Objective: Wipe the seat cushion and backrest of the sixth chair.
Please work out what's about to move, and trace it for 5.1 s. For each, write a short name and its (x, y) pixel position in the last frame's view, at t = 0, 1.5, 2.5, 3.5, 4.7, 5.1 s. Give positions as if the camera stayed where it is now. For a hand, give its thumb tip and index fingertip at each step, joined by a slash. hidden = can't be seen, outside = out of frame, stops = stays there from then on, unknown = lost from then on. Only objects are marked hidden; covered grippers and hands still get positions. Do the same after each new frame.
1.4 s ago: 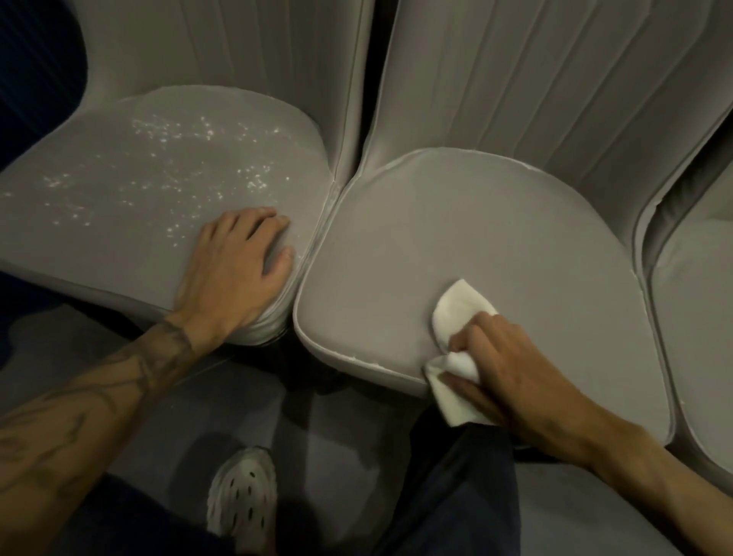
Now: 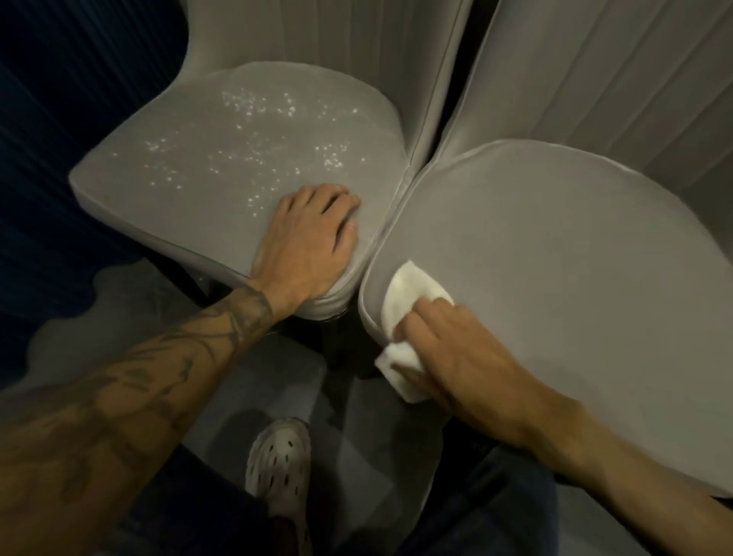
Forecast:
white cleaning cloth: (408, 327) (513, 356) (553, 368) (681, 247) (642, 176) (639, 185)
left hand: (349, 220)/(351, 203) (354, 226)/(354, 206) (425, 253)/(420, 235) (452, 179)/(441, 176) (444, 183)/(444, 175) (445, 184)/(445, 175)
right hand: (387, 353)/(403, 346) (484, 383)/(489, 373) (517, 370)/(512, 365) (683, 230)/(704, 239) (634, 184)/(657, 176) (604, 150)/(614, 162)

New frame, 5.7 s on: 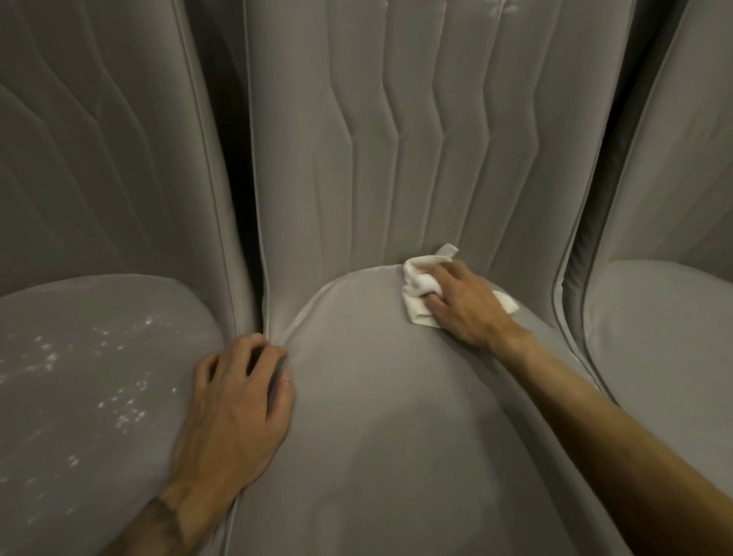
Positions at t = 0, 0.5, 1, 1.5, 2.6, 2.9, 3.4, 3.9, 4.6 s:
white cleaning cloth: (435, 288) (427, 277) (423, 273) (394, 276) (355, 287) (352, 287) (313, 328) (325, 311) (278, 371)
left hand: (282, 375)/(281, 359) (280, 375)/(279, 359) (281, 373)/(278, 359) (280, 374)/(278, 357) (280, 373)/(277, 360) (279, 374)/(278, 361) (273, 374)/(276, 360) (237, 372)/(252, 358) (174, 359)/(200, 339)
right hand: (434, 294)/(425, 279) (416, 283)/(410, 274) (404, 286)/(416, 285) (386, 282)/(393, 282) (329, 300)/(331, 292) (334, 295)/(332, 292) (303, 343)/(307, 340) (315, 319)/(317, 316) (271, 376)/(267, 374)

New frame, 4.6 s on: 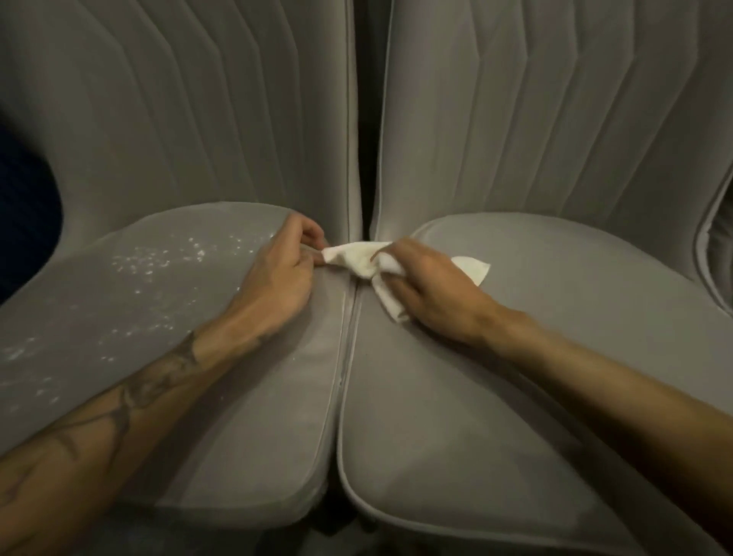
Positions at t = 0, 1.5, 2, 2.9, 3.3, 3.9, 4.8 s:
white cleaning cloth: (389, 272) outside outside outside outside (618, 95) (620, 192)
left hand: (299, 255)/(320, 241) (446, 13)/outside (443, 22)/outside (446, 15)/outside (447, 10)/outside (437, 29)/outside (432, 59)/outside
right hand: (384, 273)/(378, 274) outside outside outside outside (613, 107)/(618, 91) (598, 209)/(597, 202)

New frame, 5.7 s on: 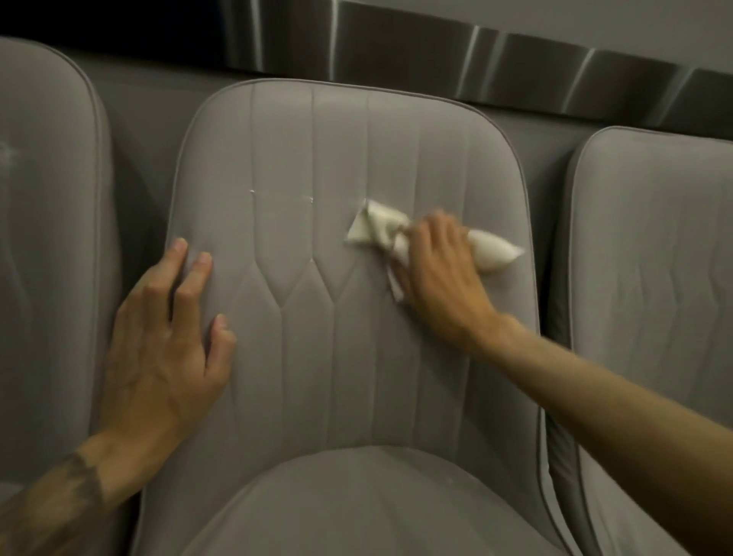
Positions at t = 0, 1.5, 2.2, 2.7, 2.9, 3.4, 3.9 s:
white cleaning cloth: (409, 241) (394, 270) (384, 340) (375, 195) (356, 242) (366, 219) (342, 247)
right hand: (398, 249)/(411, 239) (375, 292)/(386, 280) (372, 371)/(371, 355) (355, 203)/(374, 198) (331, 256)/(351, 251) (335, 229)/(346, 217) (310, 239)/(327, 238)

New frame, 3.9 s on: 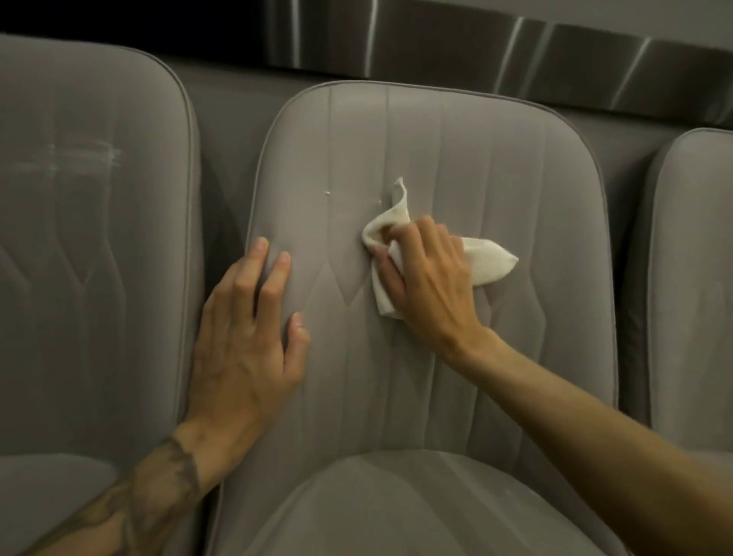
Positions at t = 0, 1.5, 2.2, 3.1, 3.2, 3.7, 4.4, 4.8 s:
white cleaning cloth: (412, 252) (398, 179) (378, 266) (382, 379) (385, 411) (372, 341) (311, 131) (289, 150)
left hand: (290, 316)/(273, 253) (289, 316)/(272, 252) (290, 315)/(274, 252) (289, 314)/(272, 252) (286, 313)/(271, 253) (285, 311)/(271, 250) (232, 298)/(229, 248) (233, 301)/(230, 285)
right hand: (382, 243)/(396, 242) (376, 177)/(386, 135) (347, 268)/(355, 243) (355, 390)/(348, 364) (365, 422)/(348, 401) (345, 353)/(340, 326) (288, 91)/(306, 77) (260, 121)/(279, 105)

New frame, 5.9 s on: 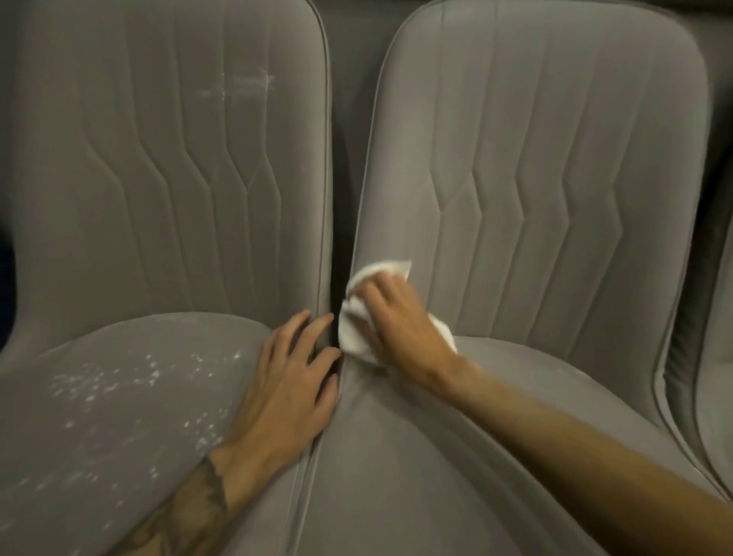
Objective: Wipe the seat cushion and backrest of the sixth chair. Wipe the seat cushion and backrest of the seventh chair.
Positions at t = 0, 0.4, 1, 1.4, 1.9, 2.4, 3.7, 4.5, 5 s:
white cleaning cloth: (378, 314) (407, 376) (473, 431) (576, 397) (518, 366) (429, 356) (285, 448) (240, 460) (233, 381)
left hand: (333, 376)/(335, 363) (338, 395)/(332, 394) (358, 400)/(341, 386) (359, 403)/(343, 385) (361, 395)/(341, 383) (357, 403)/(342, 386) (150, 480)/(163, 460) (27, 396)/(40, 399) (19, 391)/(51, 388)
right hand: (351, 307)/(355, 294) (388, 360)/(397, 353) (470, 411)/(473, 399) (581, 381)/(576, 370) (525, 352)/(518, 344) (424, 342)/(423, 346) (269, 432)/(276, 427) (237, 444)/(267, 440) (232, 367)/(259, 360)

